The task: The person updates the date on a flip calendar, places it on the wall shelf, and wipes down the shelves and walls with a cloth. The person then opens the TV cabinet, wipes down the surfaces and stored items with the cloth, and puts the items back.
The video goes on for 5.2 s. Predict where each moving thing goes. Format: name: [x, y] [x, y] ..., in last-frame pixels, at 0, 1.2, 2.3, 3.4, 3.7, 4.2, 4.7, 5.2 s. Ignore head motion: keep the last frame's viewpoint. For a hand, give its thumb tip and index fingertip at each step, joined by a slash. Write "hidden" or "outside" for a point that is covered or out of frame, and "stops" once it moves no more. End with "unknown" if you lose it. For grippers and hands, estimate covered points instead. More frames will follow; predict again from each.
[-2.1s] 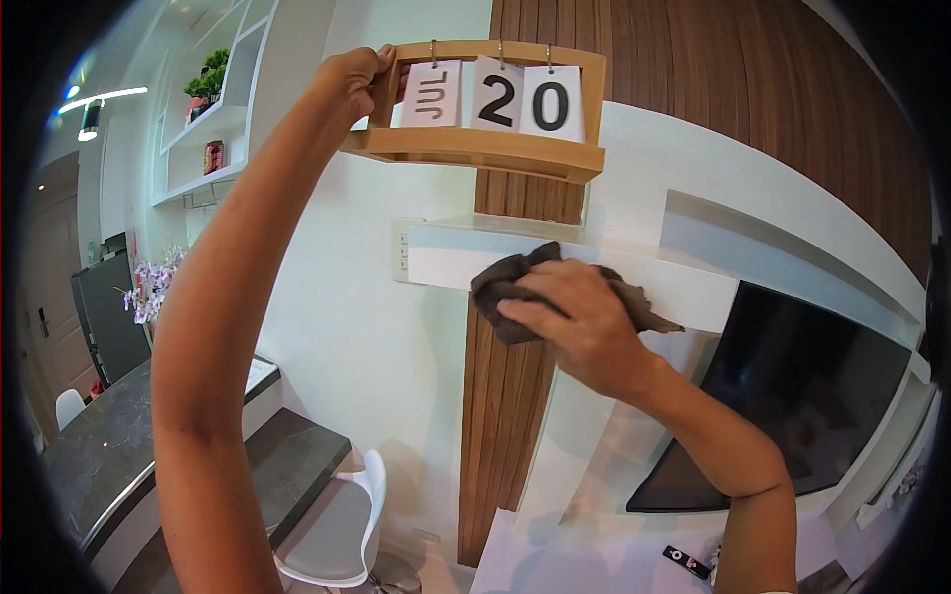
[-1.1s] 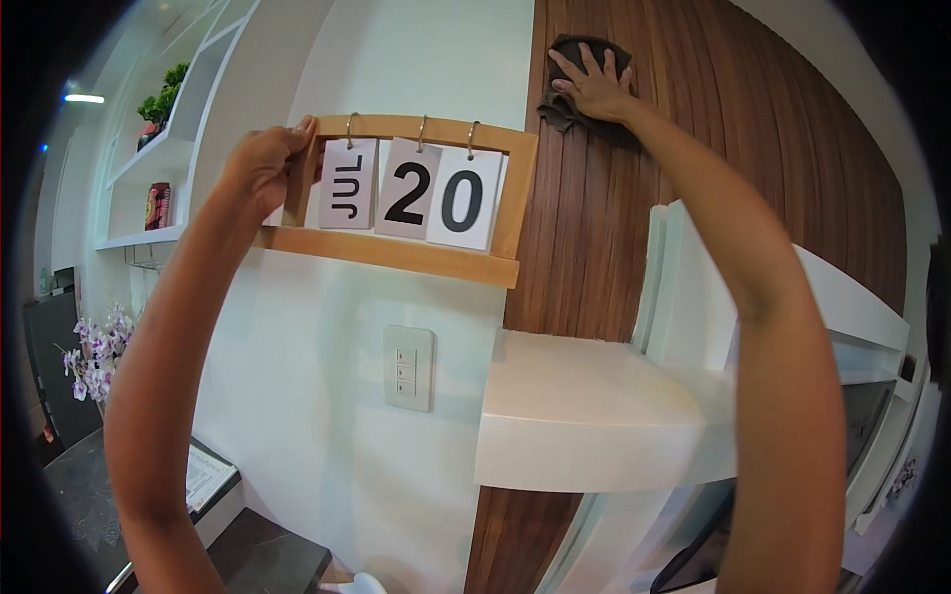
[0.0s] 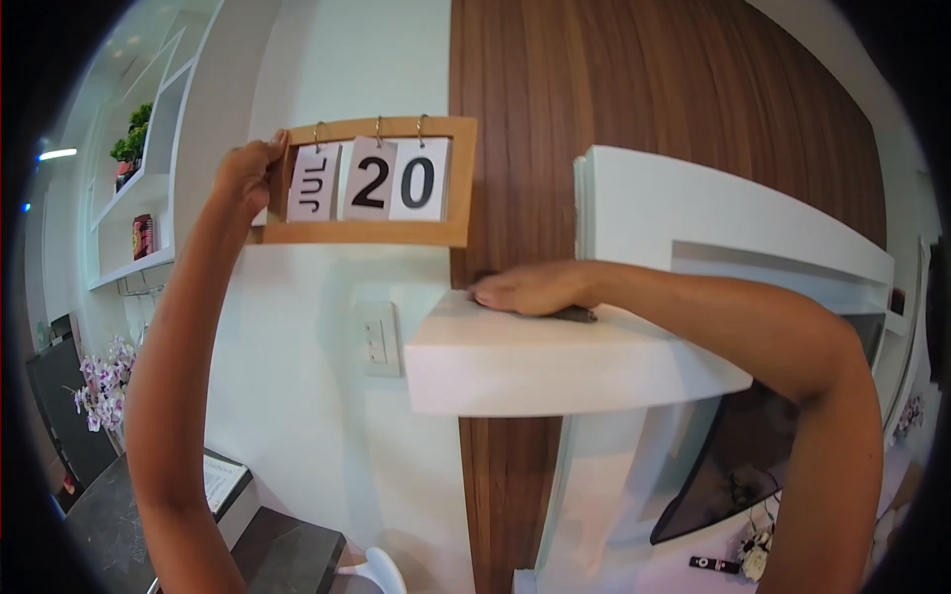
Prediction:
wooden flip calendar: [369, 184] [560, 260] [566, 266] stops
dark brown cloth: [542, 309] [755, 364] [773, 330] [510, 393] [511, 523] [524, 455] [510, 410] [528, 428]
left hand: [280, 131]/[286, 140] [458, 181]/[461, 194] [490, 173]/[470, 155] [365, 475]/[350, 450] [440, 560]/[434, 548] [447, 576]/[442, 563] [448, 578]/[440, 562] [434, 584]/[421, 565]
right hand: [473, 294]/[478, 307] [735, 389]/[730, 354] [747, 349]/[739, 326] [478, 422]/[487, 392] [489, 535]/[487, 517] [495, 464]/[521, 446] [499, 403]/[531, 385] [508, 433]/[533, 414]

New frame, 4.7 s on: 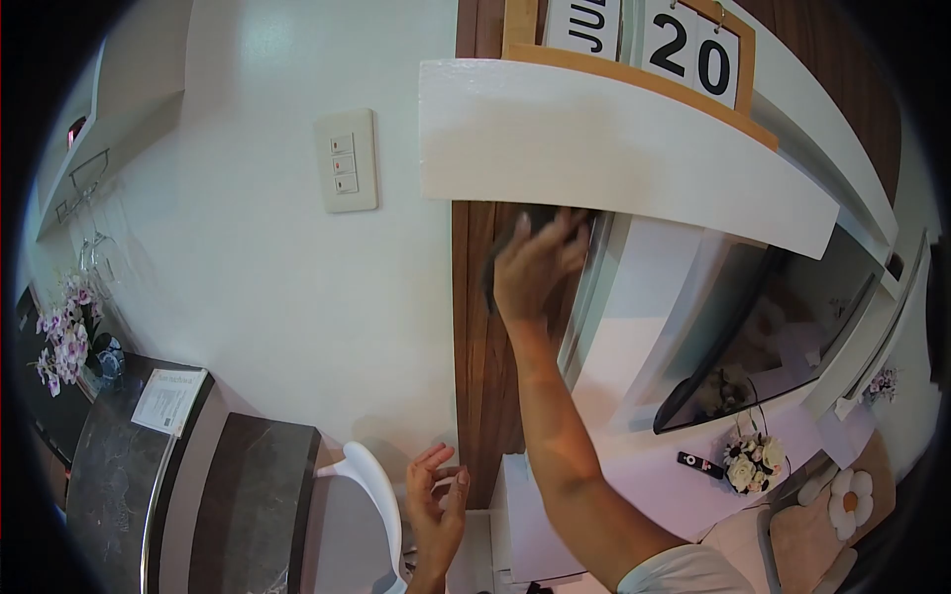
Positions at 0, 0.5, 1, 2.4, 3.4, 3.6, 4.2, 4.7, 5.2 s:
dark brown cloth: [535, 238] [553, 266] [523, 393] [504, 385] [470, 477] [471, 488] [473, 502] [485, 472] [506, 424]
left hand: [462, 475]/[448, 454] [446, 487]/[427, 463] [443, 498]/[424, 475] [467, 501]/[451, 482] [472, 546]/[463, 536] [469, 552]/[460, 544] [455, 546]/[448, 544] [476, 548]/[465, 538] [475, 537]/[461, 521]
right hand: [518, 230]/[564, 205] [525, 273]/[561, 246] [506, 392]/[532, 373] [484, 406]/[484, 377] [494, 477]/[484, 478] [494, 476]/[487, 482] [459, 494]/[466, 497] [463, 476]/[470, 478] [508, 460]/[501, 452]

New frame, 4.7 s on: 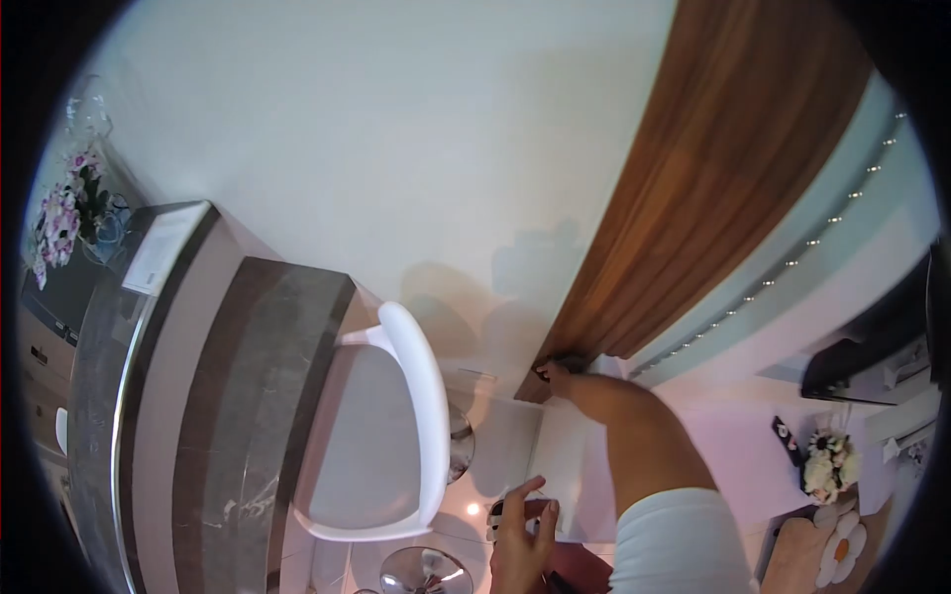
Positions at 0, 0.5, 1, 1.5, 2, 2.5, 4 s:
dark brown cloth: [559, 367] [651, 321] [606, 378] [575, 410] [545, 410] [554, 447] [738, 467]
left hand: [551, 509]/[537, 486] [580, 530]/[563, 495] [550, 518]/[541, 496] [602, 430]/[583, 408] [546, 412]/[550, 406] [552, 460]/[554, 450] [572, 525]/[576, 506]
right hand: [532, 366]/[538, 369] [639, 380]/[630, 363] [581, 406]/[586, 380] [650, 454]/[653, 434] [637, 474]/[632, 451] [639, 466]/[631, 455] [731, 473]/[741, 459]

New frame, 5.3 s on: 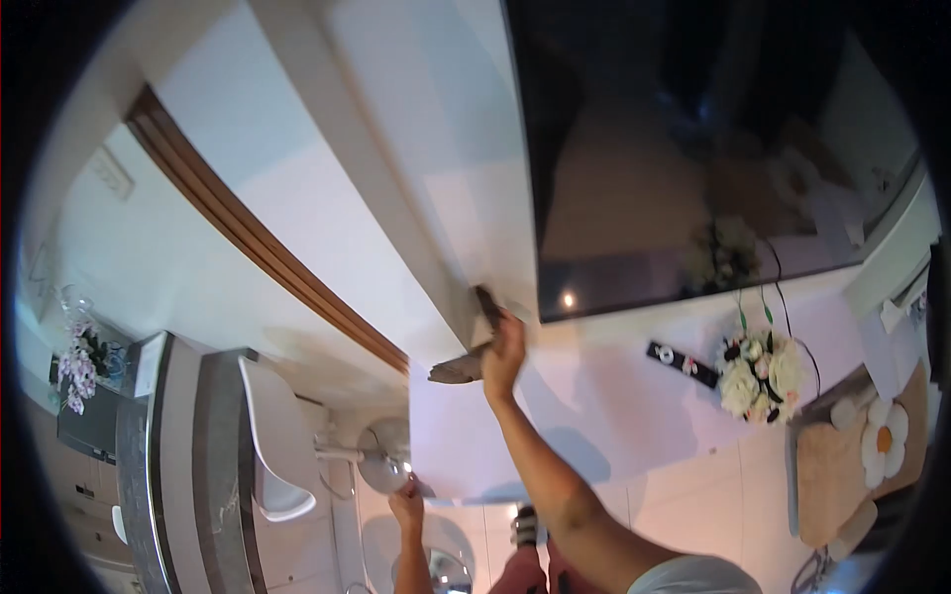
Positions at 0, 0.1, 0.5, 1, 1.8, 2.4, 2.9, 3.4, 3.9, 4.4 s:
dark brown cloth: [478, 345] [488, 317] [292, 7] [505, 229] [469, 393] [562, 409] [611, 454] [672, 431] [649, 369] [720, 438]
black remote control: [682, 362] [682, 362] [682, 362] [682, 362] [682, 362] [682, 362] [682, 362] [675, 369] [597, 425] [612, 412]
left hand: [413, 483]/[411, 476] [417, 484]/[413, 477] [444, 487]/[425, 464] [426, 504]/[413, 483] [429, 502]/[423, 487] [457, 491]/[454, 477] [652, 417]/[643, 399] [683, 364]/[650, 358] [607, 418]/[566, 405] [620, 410]/[592, 391]
right hand: [503, 332]/[501, 314] [473, 329]/[474, 314] outside [491, 217]/[519, 207] [462, 416]/[458, 393] [560, 422]/[567, 404] [619, 466]/[625, 441] [680, 452]/[687, 425] [646, 389]/[649, 365] [718, 449]/[721, 432]

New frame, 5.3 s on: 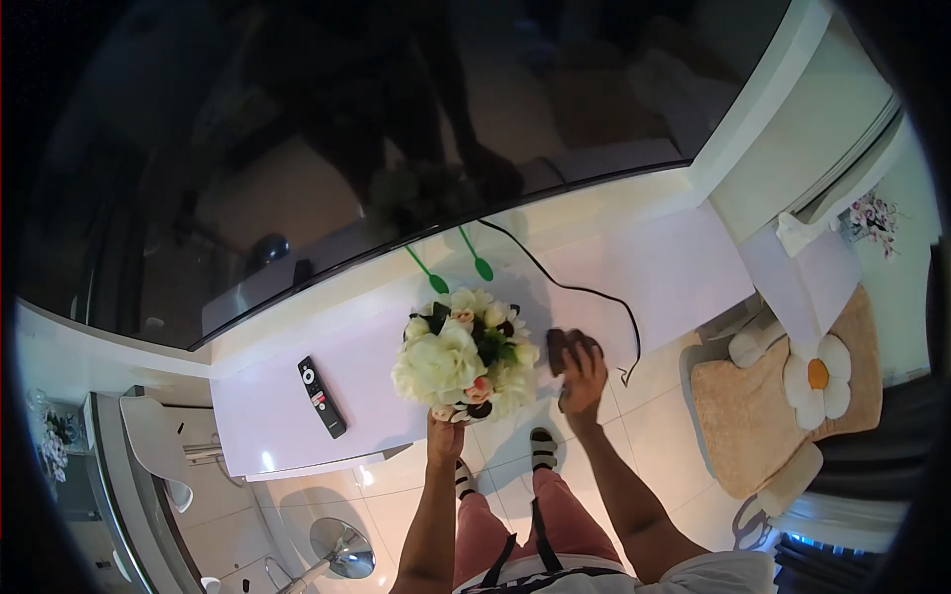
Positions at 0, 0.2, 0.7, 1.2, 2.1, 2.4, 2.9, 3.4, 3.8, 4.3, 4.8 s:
dark brown cloth: [569, 350] [543, 334] [518, 317] [426, 257] [511, 299] [536, 312] [579, 380] [583, 216] [676, 246] [626, 291] [594, 363]
white flower arrangement: [464, 356] [462, 356] [436, 380] [405, 430] [399, 396] [433, 367] [448, 349] [456, 345] stops
left hand: [450, 402]/[450, 389] [448, 389]/[445, 378] [416, 418]/[420, 404] [388, 468]/[390, 455] [387, 432]/[391, 420] [414, 401]/[414, 389] [423, 373]/[427, 360] [430, 383]/[431, 375] [432, 386]/[437, 371] [431, 384]/[435, 368] [447, 423]/[447, 413]
right hand: [569, 378]/[566, 355] [544, 359]/[534, 334] [532, 336]/[518, 316] [427, 263]/[411, 249] [427, 342]/[426, 314] [530, 323]/[527, 302] [593, 389]/[578, 371] [586, 204]/[586, 191] [682, 241]/[679, 227] [635, 297]/[618, 295] [614, 380]/[603, 359]

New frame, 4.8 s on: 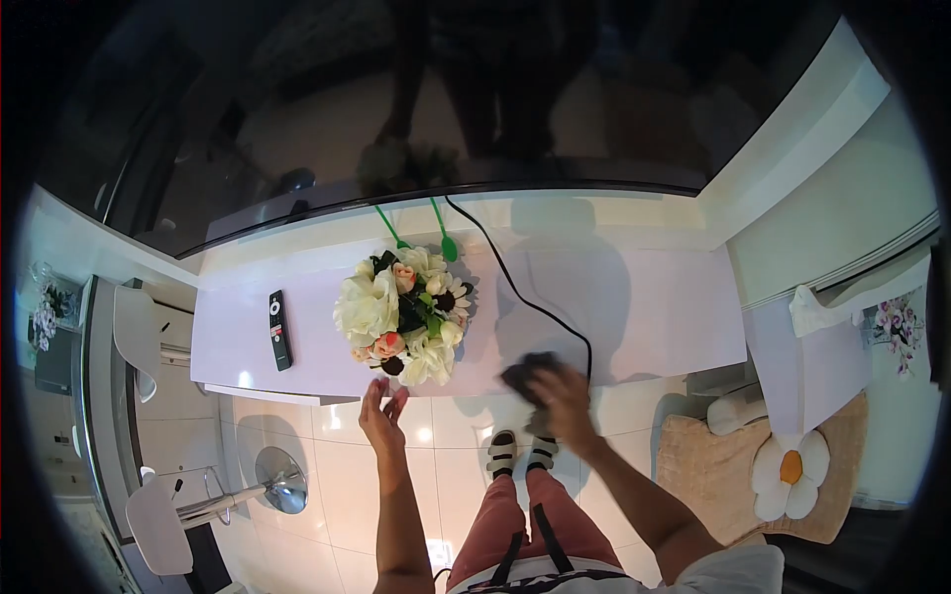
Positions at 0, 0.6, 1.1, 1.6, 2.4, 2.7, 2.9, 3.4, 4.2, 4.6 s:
dark brown cloth: [532, 377] [516, 414] [689, 308] [621, 282] [719, 325] stops
black cable: [547, 313] [547, 313] [539, 321] [551, 340] [676, 281] [668, 259] [662, 251] [701, 230] hidden [851, 86]
left hand: [372, 387]/[379, 379] [451, 410]/[454, 400] [551, 324]/[552, 315] [555, 338]/[557, 334] [658, 257]/[665, 253] [628, 244]/[639, 242] [632, 229]/[642, 229] [621, 193]/[629, 190] unknown
right hand: [548, 401]/[543, 376] [530, 425]/[506, 412] [674, 312]/[684, 294] [617, 295]/[614, 273] [692, 369]/[689, 349] [696, 342]/[687, 347] [632, 415]/[628, 420] [753, 413]/[740, 416] unknown

